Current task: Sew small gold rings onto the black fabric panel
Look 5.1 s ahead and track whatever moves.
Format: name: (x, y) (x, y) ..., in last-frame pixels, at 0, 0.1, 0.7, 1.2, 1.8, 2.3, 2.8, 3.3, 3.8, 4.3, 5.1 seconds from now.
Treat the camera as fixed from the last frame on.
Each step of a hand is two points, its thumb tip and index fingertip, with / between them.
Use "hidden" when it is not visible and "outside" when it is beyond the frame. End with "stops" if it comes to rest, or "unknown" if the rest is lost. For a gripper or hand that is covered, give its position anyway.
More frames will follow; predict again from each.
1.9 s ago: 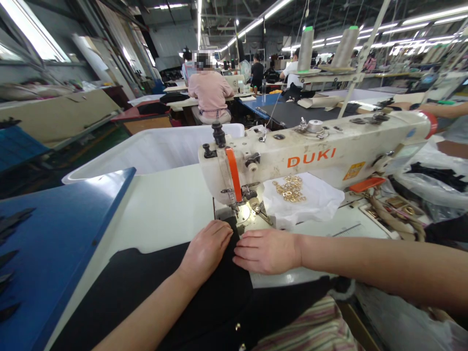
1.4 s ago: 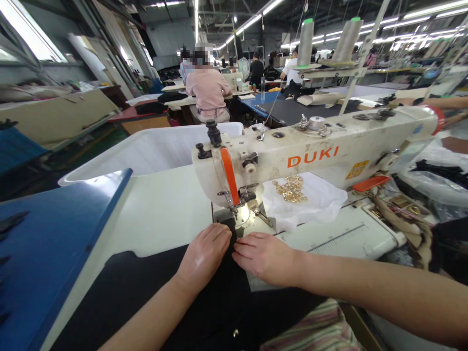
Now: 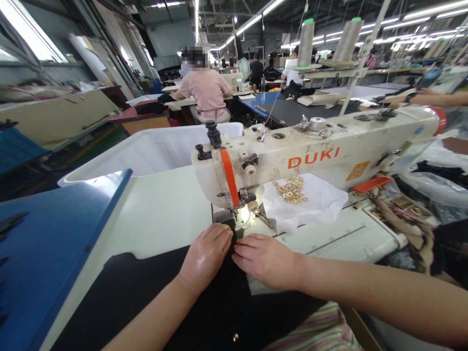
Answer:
black fabric panel: (206, 311) (207, 311) (206, 312) (207, 311) (206, 313) (207, 314) (205, 314) (206, 314) (213, 298) (213, 285) (213, 282)
left hand: (231, 238)/(235, 238) (232, 238)/(236, 238) (230, 238)/(235, 237) (229, 238)/(235, 237) (232, 238)/(235, 236) (230, 239)/(235, 237) (226, 244)/(233, 235) (228, 244)/(234, 235) (232, 235)/(239, 227) (233, 227)/(239, 221) (233, 226)/(238, 220)
right hand: (239, 267)/(235, 261) (239, 266)/(235, 261) (240, 266)/(235, 261) (239, 265)/(235, 260) (240, 258)/(237, 247) (239, 258)/(237, 247) (239, 258)/(236, 248) (238, 259)/(235, 252) (242, 249)/(240, 247) (242, 239)/(243, 239) (242, 238)/(243, 238)

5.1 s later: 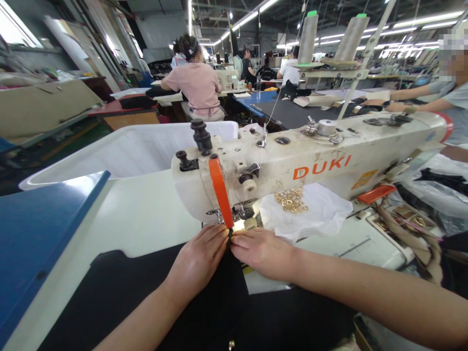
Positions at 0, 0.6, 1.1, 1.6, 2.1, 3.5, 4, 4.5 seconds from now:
black fabric panel: (202, 316) (201, 317) (198, 321) (199, 320) (194, 348) (200, 340) stops
left hand: (226, 243)/(233, 234) (226, 242)/(232, 235) (225, 242)/(231, 235) (225, 241)/(231, 234) (225, 257)/(232, 250) (228, 254)/(232, 249) stops
right hand: (237, 255)/(238, 255) (237, 255)/(238, 255) (238, 256)/(237, 255) (238, 259)/(234, 254) (236, 281)/(228, 271) (236, 282)/(229, 271) (236, 282)/(229, 270) (237, 276)/(234, 263)

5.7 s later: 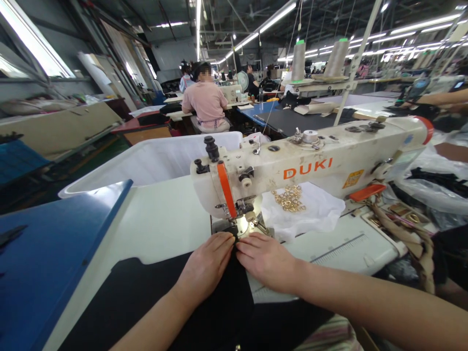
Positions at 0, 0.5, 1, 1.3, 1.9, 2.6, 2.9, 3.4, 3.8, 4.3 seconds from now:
black fabric panel: (208, 319) (211, 308) (212, 298) (212, 295) (210, 302) (211, 298) (212, 296) (212, 290) (210, 298) (209, 304)
left hand: (231, 250)/(237, 241) (232, 242)/(237, 234) (232, 238)/(236, 231) (231, 238)/(237, 230) (230, 237)/(236, 230) (231, 240)/(235, 232) (230, 239)/(235, 231) stops
right hand: (242, 263)/(240, 259) (242, 253)/(242, 253) (242, 247)/(243, 248) (242, 246)/(243, 248) (242, 251)/(240, 248) (242, 252)/(239, 249) (241, 250)/(239, 248) (241, 247)/(239, 246) stops

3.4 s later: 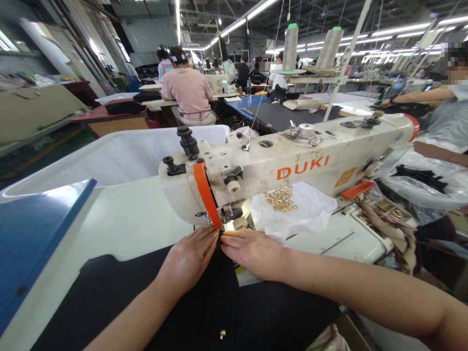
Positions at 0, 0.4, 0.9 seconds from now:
black fabric panel: (195, 311) (193, 321) (191, 328)

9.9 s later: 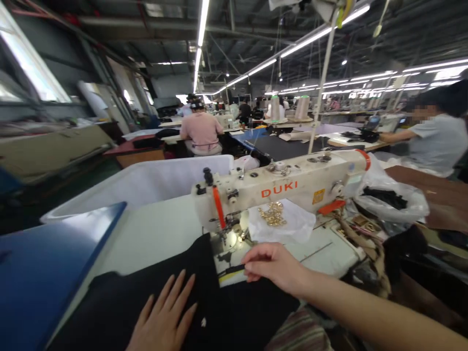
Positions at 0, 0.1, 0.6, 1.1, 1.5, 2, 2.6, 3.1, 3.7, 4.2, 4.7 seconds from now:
black fabric panel: (179, 307) (177, 319) (180, 322) stops
small black fabric strip: (235, 269) (221, 273) (199, 277) (204, 249) (209, 251) (209, 251) (209, 252) (210, 257) (213, 274) (213, 274) (211, 277)
small gold ring: hidden hidden hidden hidden hidden hidden (265, 217) (249, 247) (221, 263) (217, 269) (212, 276)
left hand: (187, 313)/(196, 283) (188, 313)/(197, 282) (187, 285)/(192, 276) (203, 247)/(203, 247) (208, 251)/(206, 250) (207, 251)/(206, 251) (207, 253)/(206, 251) (209, 260)/(209, 257) (212, 272)/(211, 270) (210, 274)/(210, 274) (211, 277)/(209, 276)
right hand: (248, 268)/(245, 264) (226, 277)/(226, 271) (207, 279)/(209, 274) (216, 271)/(213, 263) (265, 210)/(262, 210) unknown

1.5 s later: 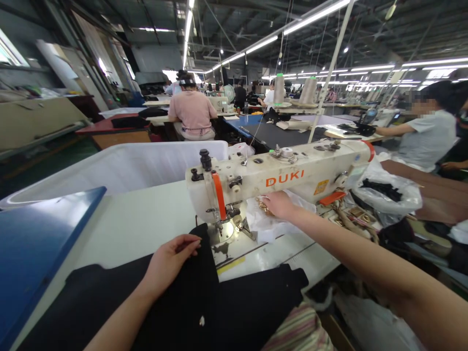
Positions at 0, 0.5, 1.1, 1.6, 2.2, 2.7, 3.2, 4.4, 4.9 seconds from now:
small black fabric strip: (203, 243) (202, 243) (202, 243) (204, 249) (209, 268) (208, 268) (206, 271) hidden hidden
small gold ring: hidden hidden (263, 207) (248, 239) (217, 256) (213, 263) (208, 270) hidden hidden
left hand: (201, 243)/(199, 241) (201, 242)/(199, 242) (200, 245)/(199, 242) (203, 252)/(202, 249) (207, 266)/(206, 263) (205, 269)/(204, 267) (206, 271)/(204, 270) unknown

